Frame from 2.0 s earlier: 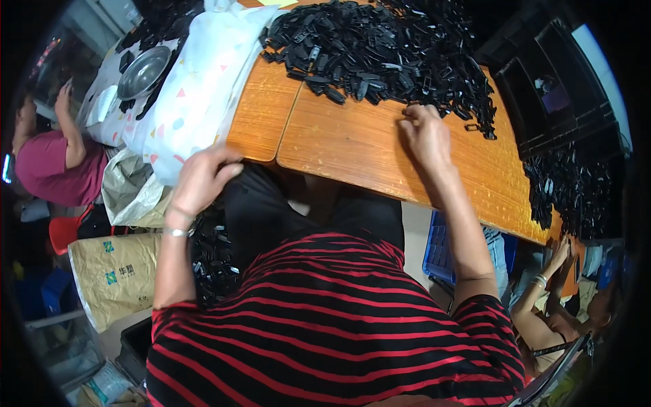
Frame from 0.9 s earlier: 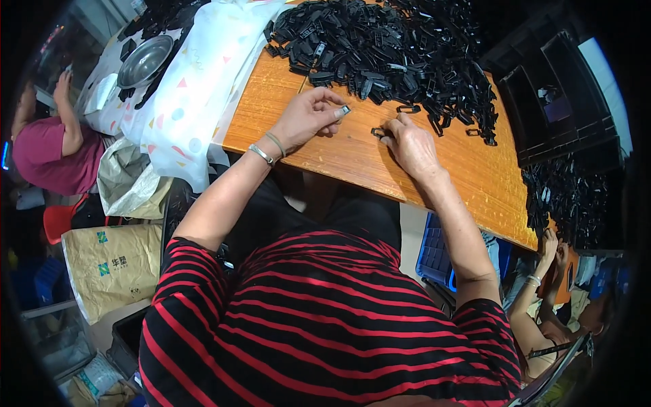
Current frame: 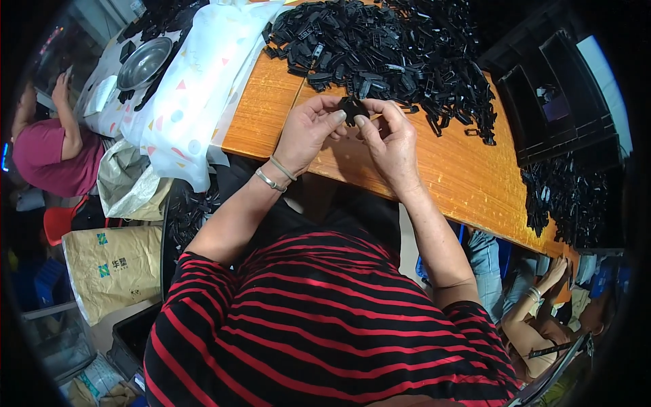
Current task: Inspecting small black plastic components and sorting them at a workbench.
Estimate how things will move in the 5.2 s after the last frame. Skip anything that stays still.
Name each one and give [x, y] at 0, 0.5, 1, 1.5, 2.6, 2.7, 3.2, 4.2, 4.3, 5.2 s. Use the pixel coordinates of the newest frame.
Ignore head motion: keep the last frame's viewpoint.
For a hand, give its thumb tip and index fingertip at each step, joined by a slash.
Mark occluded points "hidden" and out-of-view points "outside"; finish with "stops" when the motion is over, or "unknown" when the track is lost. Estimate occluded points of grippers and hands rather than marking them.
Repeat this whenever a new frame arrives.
black plastic buckle frame: [359, 109] [354, 122] [336, 150] hidden hidden hidden hidden hidden hidden hidden
black plastic buckle insert: [348, 110] [346, 116] [333, 147] hidden hidden hidden hidden hidden hidden hidden
black plastic buckle frame: [408, 108] [408, 108] [408, 108] [406, 110] [349, 108] [349, 110] [349, 111] [337, 134] [336, 132] hidden
black plastic buckle insert: hidden hidden hidden hidden [336, 104] [337, 104] [339, 105] [330, 130] [328, 128] hidden
left hand: [343, 113]/[345, 104] [344, 125]/[348, 110] [334, 127]/[338, 141] [246, 145]/[245, 134] [339, 108]/[337, 96] [336, 107]/[337, 98] [333, 112]/[335, 98] [322, 116]/[331, 117] [319, 114]/[328, 117] [238, 173]/[236, 171]
right hand: [361, 117]/[363, 103] [352, 131]/[356, 117] [316, 153]/[329, 130] [406, 118]/[407, 106] [345, 115]/[348, 99] [345, 118]/[348, 101] [345, 119]/[350, 101] [320, 138]/[326, 113] [314, 139]/[322, 113] [402, 136]/[406, 123]

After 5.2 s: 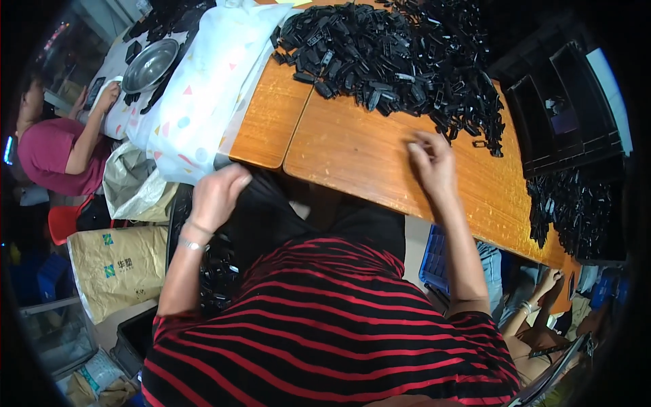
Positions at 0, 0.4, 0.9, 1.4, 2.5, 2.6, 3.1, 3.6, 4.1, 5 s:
black plastic buckle frame: hidden [440, 132] [378, 129] [372, 144] [353, 123] [351, 126] [340, 153] hidden hidden hidden
black plastic buckle insert: [304, 77] [304, 77] [327, 96] [332, 112] [346, 115] [344, 118] [340, 145] hidden hidden hidden
black plastic buckle insert: hidden hidden hidden [339, 98] [339, 98] [339, 98] [339, 98] [339, 98] [342, 100] [350, 126]
black plastic buckle frame: hidden hidden hidden hidden hidden hidden hidden hidden [392, 132] [385, 146]
left hand: [244, 181]/[243, 179] [282, 132]/[286, 120] [320, 99]/[321, 88] [332, 118]/[326, 109] [341, 127]/[345, 113] [341, 130]/[345, 116] [340, 136]/[342, 145] [229, 195]/[225, 184] [340, 110]/[338, 100] [339, 129]/[346, 122]
right hand: [410, 147]/[414, 134] [439, 137]/[447, 128] [377, 136]/[378, 126] [379, 153]/[384, 143] [351, 132]/[358, 121] [348, 135]/[355, 125] [324, 160]/[333, 129] [368, 135]/[373, 120] [399, 136]/[397, 125] [390, 129]/[399, 126]

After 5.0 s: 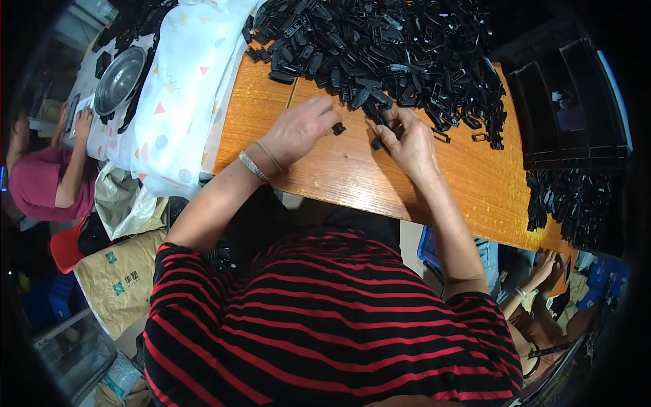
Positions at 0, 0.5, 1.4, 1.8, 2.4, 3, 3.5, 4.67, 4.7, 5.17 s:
black plastic buckle frame: [377, 142] [365, 132] [356, 130] [346, 143] hidden hidden hidden hidden hidden hidden
black plastic buckle frame: hidden hidden hidden [388, 135] [388, 135] [385, 141] [386, 155] [368, 139] [367, 140] [354, 163]
black plastic buckle insert: hidden hidden hidden hidden hidden [365, 96] [348, 123] [357, 133] [357, 135] [346, 161]
left hand: [327, 128]/[334, 120] [333, 128]/[340, 117] [341, 136]/[345, 121] [340, 146]/[346, 137] [264, 178]/[265, 185] [364, 103]/[363, 89] [344, 123]/[344, 116] [354, 145]/[355, 128] [355, 145]/[356, 128] [345, 146]/[350, 155]
right hand: [382, 125]/[392, 121] [365, 137]/[372, 131] [354, 139]/[359, 128] [339, 156]/[356, 134] [318, 187]/[323, 159] [380, 152]/[388, 140] [387, 164]/[390, 151] [361, 148]/[369, 135] [361, 149]/[369, 136] [329, 171]/[344, 146]

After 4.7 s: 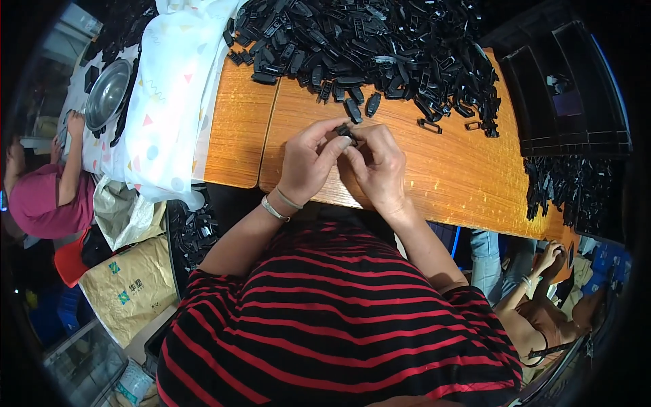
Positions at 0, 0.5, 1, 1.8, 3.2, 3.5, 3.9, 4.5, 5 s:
black plastic buckle frame: [352, 137] [338, 163] hidden hidden hidden hidden hidden hidden hidden
black plastic buckle insert: [344, 131] [333, 160] hidden hidden hidden hidden hidden hidden hidden
black plastic buckle frame: [429, 126] [429, 126] [426, 125] [433, 152] [408, 140] [408, 138] [409, 139] [375, 133] [355, 145]
black plastic buckle insert: [353, 110] [353, 110] [353, 110] [355, 107] [354, 116] [353, 117] [354, 111] [358, 130] [348, 135]
left hand: [342, 142]/[343, 125] [331, 145]/[337, 153] [240, 174]/[239, 163] [347, 102]/[346, 102] [352, 122]/[349, 112] [352, 122]/[350, 112] [350, 119]/[346, 108] [351, 133]/[357, 122] [347, 143]/[354, 128]
right hand: [349, 145]/[355, 132] [317, 170]/[331, 144] [423, 128]/[429, 120] [430, 154]/[438, 136] [408, 138]/[418, 132] [409, 137]/[418, 132] [410, 137]/[419, 131] [371, 139]/[374, 126] [352, 150]/[358, 136]

